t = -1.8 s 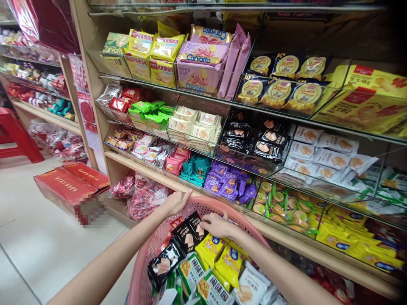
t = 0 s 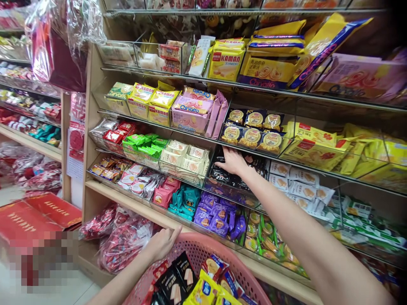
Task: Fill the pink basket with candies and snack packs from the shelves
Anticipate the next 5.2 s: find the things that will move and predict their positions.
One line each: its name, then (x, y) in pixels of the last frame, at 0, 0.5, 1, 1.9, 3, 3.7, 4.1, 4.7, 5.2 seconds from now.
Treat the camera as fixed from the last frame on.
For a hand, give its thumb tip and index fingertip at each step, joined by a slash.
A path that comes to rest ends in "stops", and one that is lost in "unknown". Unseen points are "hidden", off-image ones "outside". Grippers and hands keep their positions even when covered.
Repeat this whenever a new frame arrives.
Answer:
pink plastic basket: (194, 284) (195, 288) (195, 290) outside outside outside (197, 301) (196, 297) (198, 298)
black wafer snack pack: hidden hidden (225, 158) (240, 155) (188, 273) stops
right hand: (216, 163)/(222, 145) (223, 158)/(225, 156) (226, 158)/(225, 154) (253, 156)/(249, 156) (178, 260)/(180, 263) (208, 192)/(203, 192) (222, 165)/(221, 154) (226, 162)/(224, 155) (228, 163)/(223, 152)

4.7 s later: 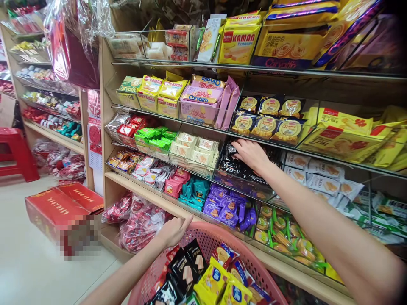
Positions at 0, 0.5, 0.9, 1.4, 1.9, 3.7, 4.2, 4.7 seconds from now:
pink plastic basket: (205, 278) (206, 279) (206, 288) (207, 302) outside (206, 287) (207, 268) (210, 267)
black wafer snack pack: hidden (234, 149) (270, 198) (270, 265) (230, 257) (185, 269) stops
left hand: (189, 221)/(189, 224) (189, 221)/(190, 223) (187, 225)/(190, 221) (193, 226)/(192, 226) (195, 226)/(191, 228) (189, 228)/(193, 225) (188, 225)/(196, 219) (194, 223)/(198, 218)
right hand: (236, 153)/(234, 146) (238, 153)/(233, 142) (263, 208)/(270, 190) (277, 263)/(261, 254) (231, 256)/(227, 253) unknown

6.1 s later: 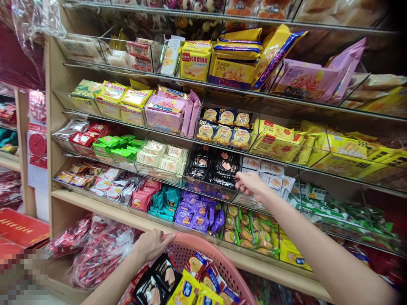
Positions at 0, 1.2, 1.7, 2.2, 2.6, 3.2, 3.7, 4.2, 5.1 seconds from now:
pink plastic basket: (182, 283) (183, 292) outside outside outside (178, 298) (183, 289) (183, 291) outside
black wafer snack pack: (226, 180) (230, 164) (177, 250) (175, 259) (168, 269) stops
black wafer snack pack: hidden hidden hidden hidden hidden (225, 178) (224, 176) (226, 176) (239, 167)
left hand: (173, 235)/(161, 242) (174, 234)/(160, 243) (170, 230)/(164, 241) (170, 229)/(165, 239) (169, 229)/(164, 242) (165, 233)/(166, 231) (161, 237)/(168, 225) (160, 237)/(169, 225) (168, 231)/(167, 233)
right hand: (235, 177)/(236, 181) (241, 166)/(244, 171) (189, 229)/(190, 238) (181, 240)/(179, 246) (170, 248)/(166, 252) (173, 239)/(169, 238) (232, 179)/(229, 170) (234, 181)/(230, 171) (243, 171)/(245, 164)

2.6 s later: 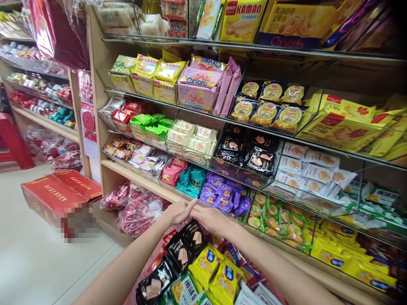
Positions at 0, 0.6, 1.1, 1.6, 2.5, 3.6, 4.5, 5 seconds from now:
pink plastic basket: (202, 269) (201, 259) (205, 254) (205, 255) (204, 272) (200, 275) (201, 270) (202, 267)
black wafer snack pack: hidden (260, 161) (258, 160) (260, 160) (279, 150) (181, 251) stops
left hand: (195, 203)/(189, 214) (190, 206)/(190, 205) (186, 209)/(193, 200) (186, 209)/(193, 200) (194, 205)/(191, 207) (194, 198)/(187, 218) unknown
right hand: (196, 219)/(192, 222) (202, 211)/(197, 210) (268, 163)/(264, 153) (270, 166)/(265, 155) (286, 155)/(289, 147) (185, 243)/(174, 246) (216, 196)/(204, 190) (265, 158)/(260, 150)

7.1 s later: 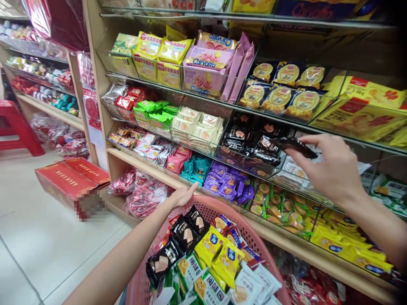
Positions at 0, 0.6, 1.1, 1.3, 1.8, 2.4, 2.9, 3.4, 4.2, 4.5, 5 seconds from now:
pink plastic basket: (205, 258) (202, 262) (204, 265) (204, 264) (204, 260) (205, 255) (206, 249) (205, 242) stops
black wafer snack pack: (296, 147) (182, 241) (172, 263) (168, 263) (161, 268) (160, 262) (161, 261) (163, 258) stops
right hand: (286, 152)/(292, 143) (185, 237)/(185, 228) (175, 265)/(179, 241) (173, 263)/(176, 239) (167, 265)/(168, 256) (169, 285)/(164, 252) (168, 290)/(159, 262) (210, 176)/(197, 172) (236, 137)/(230, 125) (237, 136)/(231, 126) (241, 132)/(239, 117)

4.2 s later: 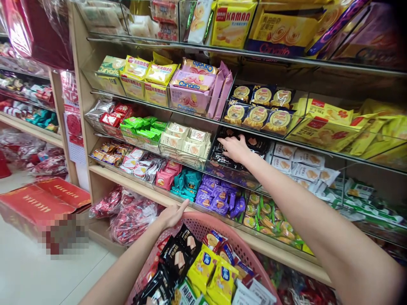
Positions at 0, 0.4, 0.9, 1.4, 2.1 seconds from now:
pink plastic basket: (200, 271) (201, 272) (199, 270) (202, 295) (204, 298)
black wafer snack pack: hidden (227, 147) (231, 144) (177, 253) (170, 273)
right hand: (224, 151)/(218, 140) (225, 150)/(219, 141) (229, 147)/(225, 134) (192, 254)/(177, 238) (165, 291)/(170, 268)

